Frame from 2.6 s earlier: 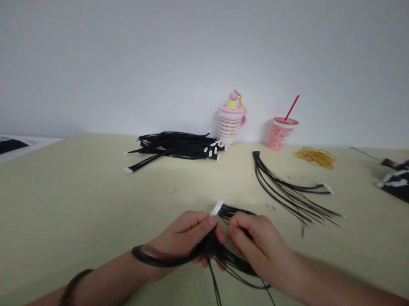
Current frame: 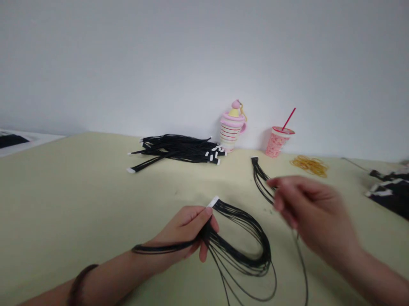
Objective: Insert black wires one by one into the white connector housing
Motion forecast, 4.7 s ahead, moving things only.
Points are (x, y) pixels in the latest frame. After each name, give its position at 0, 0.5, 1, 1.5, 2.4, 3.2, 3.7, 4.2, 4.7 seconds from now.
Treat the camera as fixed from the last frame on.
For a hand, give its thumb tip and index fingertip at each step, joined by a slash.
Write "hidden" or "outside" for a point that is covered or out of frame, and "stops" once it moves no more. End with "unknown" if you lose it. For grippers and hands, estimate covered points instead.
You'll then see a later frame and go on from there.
black wire bundle with white connector: (216, 239) (217, 248) (216, 247) (216, 248) (216, 247) (217, 249) (218, 250) (218, 253) (218, 261)
left hand: (219, 210)/(219, 233) (221, 217)/(222, 244) (218, 214)/(220, 240) (218, 213)/(219, 239) (219, 213)/(220, 240) (218, 215)/(218, 241) (220, 218)/(220, 246) (224, 221)/(220, 248) (226, 230)/(220, 256)
right hand: (258, 193)/(249, 203) (233, 234)/(232, 243) (229, 232)/(228, 243) (230, 231)/(228, 244) (228, 233)/(231, 245) (230, 233)/(232, 245) (231, 237)/(237, 254) (231, 236)/(232, 253) (231, 235)/(231, 249)

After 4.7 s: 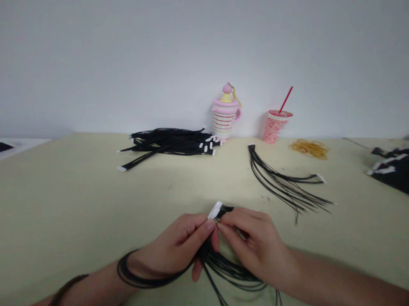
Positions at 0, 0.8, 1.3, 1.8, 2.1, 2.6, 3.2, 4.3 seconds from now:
black wire bundle with white connector: (210, 255) (211, 249) (210, 241) (207, 233) (208, 234) (205, 241) stops
left hand: (218, 223)/(214, 249) (218, 216)/(215, 243) (212, 207)/(214, 232) (206, 201)/(211, 223) (208, 202)/(214, 225) (204, 204)/(209, 230) stops
right hand: (224, 227)/(224, 242) (226, 227)/(226, 240) (233, 228)/(231, 233) (239, 304)/(220, 305) (319, 129)/(311, 130) (229, 234)/(240, 251) (236, 236)/(244, 250) (237, 234)/(244, 249)

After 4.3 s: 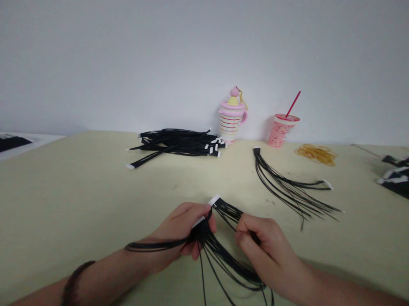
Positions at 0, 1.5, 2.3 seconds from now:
black wire bundle with white connector: (211, 240) (211, 243) (217, 257)
left hand: (212, 203)/(214, 230) (214, 205)/(215, 234) (225, 222)/(219, 249)
right hand: (242, 236)/(248, 251) (236, 240)/(240, 253) (239, 228)/(235, 230)

